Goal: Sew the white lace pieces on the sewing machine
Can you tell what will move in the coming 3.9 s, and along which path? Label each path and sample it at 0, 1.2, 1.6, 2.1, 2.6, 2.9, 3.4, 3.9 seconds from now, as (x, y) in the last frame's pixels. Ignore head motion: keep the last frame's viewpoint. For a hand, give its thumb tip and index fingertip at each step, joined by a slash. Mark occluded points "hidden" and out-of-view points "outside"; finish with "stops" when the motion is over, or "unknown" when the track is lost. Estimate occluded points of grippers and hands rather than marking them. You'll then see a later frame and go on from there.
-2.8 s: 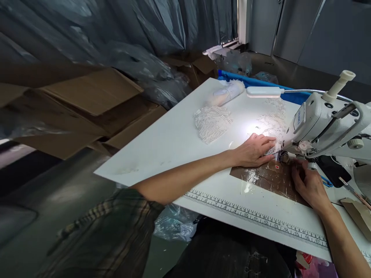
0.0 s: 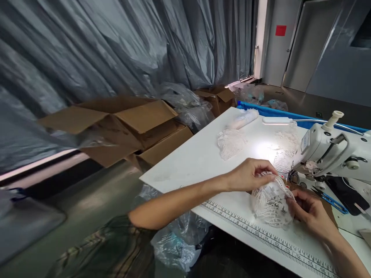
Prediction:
white lace piece: (272, 202) (280, 189) (279, 193) (279, 190) (280, 191) (280, 191) (280, 191) (278, 193)
left hand: (274, 177)/(276, 178) (279, 201)/(285, 184) (285, 188)/(290, 187) (283, 189)/(281, 191) (283, 188)/(278, 192) (281, 190)/(281, 194) stops
right hand: (286, 198)/(282, 202) (292, 193)/(293, 192) (289, 194)/(288, 193) (296, 188)/(291, 186) (292, 193)/(284, 184) (296, 194)/(285, 184) (299, 195)/(287, 185) (293, 202)/(282, 195)

